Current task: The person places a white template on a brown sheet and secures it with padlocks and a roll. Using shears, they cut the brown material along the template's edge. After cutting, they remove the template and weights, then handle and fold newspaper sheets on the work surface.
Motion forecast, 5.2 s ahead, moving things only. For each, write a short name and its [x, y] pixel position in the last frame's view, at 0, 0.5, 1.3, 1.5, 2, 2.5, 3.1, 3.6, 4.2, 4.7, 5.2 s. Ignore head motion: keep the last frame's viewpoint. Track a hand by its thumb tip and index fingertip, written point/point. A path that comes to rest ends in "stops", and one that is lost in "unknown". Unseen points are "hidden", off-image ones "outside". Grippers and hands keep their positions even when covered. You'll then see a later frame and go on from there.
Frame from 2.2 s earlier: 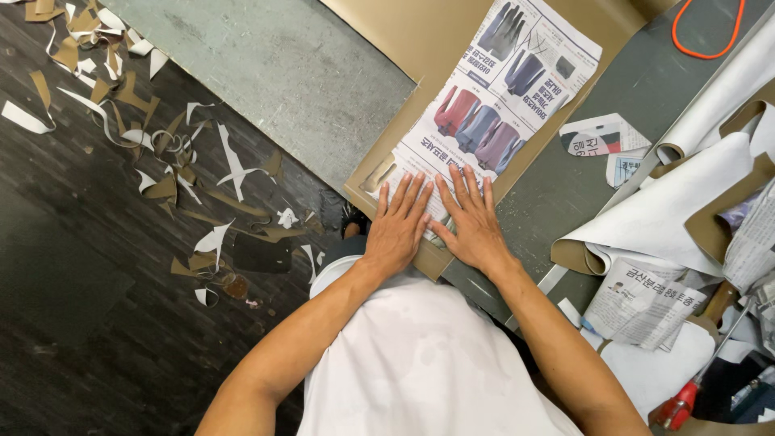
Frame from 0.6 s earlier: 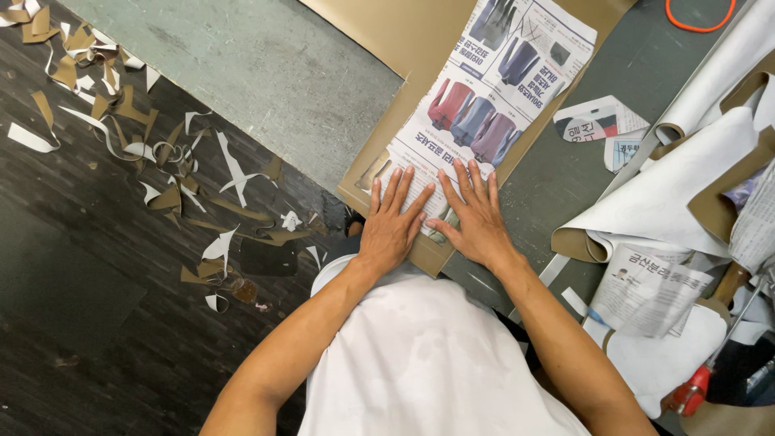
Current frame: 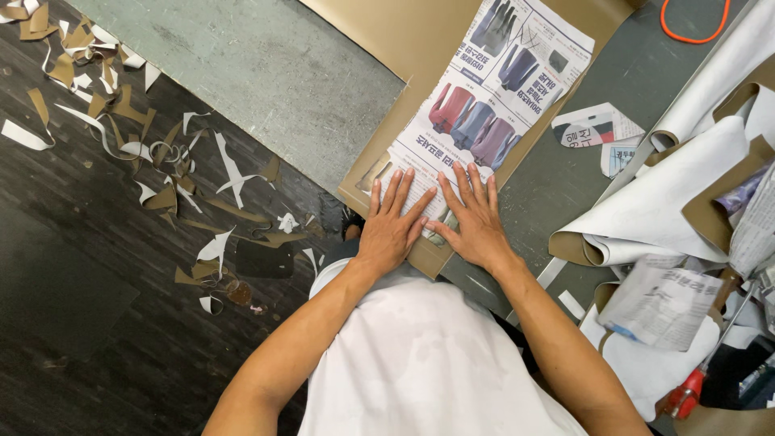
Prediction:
large newspaper template with shirt ads: [478, 115] [478, 115] [478, 115] [478, 115] [487, 126] [604, 91] outside [772, 335] outside stops
newspaper piece with portrait and green patch: [660, 303] [660, 303] [772, 307] outside outside [758, 336] [707, 336] [668, 335] stops
small curved newspaper template: [598, 130] [598, 130] [598, 130] [598, 130] [598, 130] [598, 130] [598, 130] [615, 139] [596, 158] [421, 188] [438, 195]
left hand: [425, 221]/[433, 189] [431, 217]/[438, 183] [458, 177]/[475, 138] [458, 179]/[470, 143] [464, 185]/[470, 158] [593, 116]/[596, 103] outside [619, 149]/[631, 119] [589, 161]/[570, 160] [420, 180]/[416, 172] [440, 226]/[446, 221]
right hand: [428, 227]/[441, 175] [434, 222]/[449, 170] [680, 307]/[751, 314] outside outside [703, 344]/[766, 346] outside outside [737, 309]/outside [452, 226]/[471, 188] [460, 212]/[466, 183]

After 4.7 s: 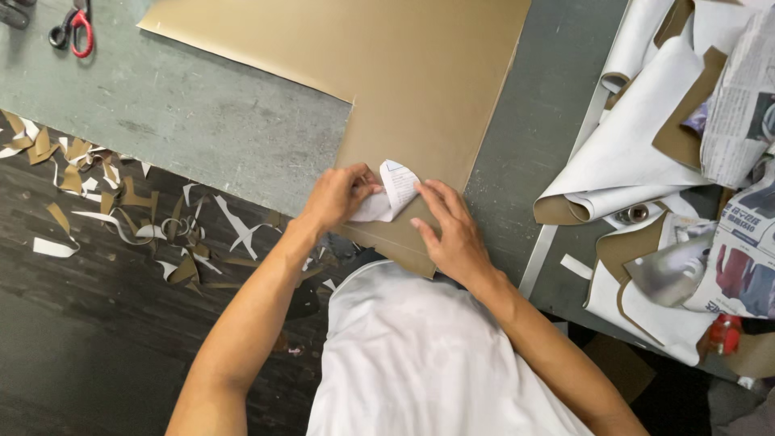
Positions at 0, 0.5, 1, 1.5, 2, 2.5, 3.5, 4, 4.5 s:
large newspaper template with shirt ads: [746, 248] [746, 248] [746, 248] [746, 248] [746, 248] [746, 248] outside outside outside
small curved newspaper template: [387, 194] [407, 196] [383, 211] [390, 209] [390, 208] [402, 207] [501, 184] [550, 202] [656, 216]
left hand: [379, 188]/[373, 182] [413, 225]/[419, 218] [380, 207]/[384, 207] [337, 196]/[329, 195] [324, 199]/[329, 188] [329, 198]/[339, 192] [525, 207]/[530, 210] [568, 217]/[562, 203] [651, 241]/[654, 205]
right hand: [416, 222]/[422, 183] [420, 208]/[422, 178] [401, 240]/[402, 202] [425, 218]/[435, 205] [432, 213]/[442, 210] [450, 209]/[452, 208] outside outside outside

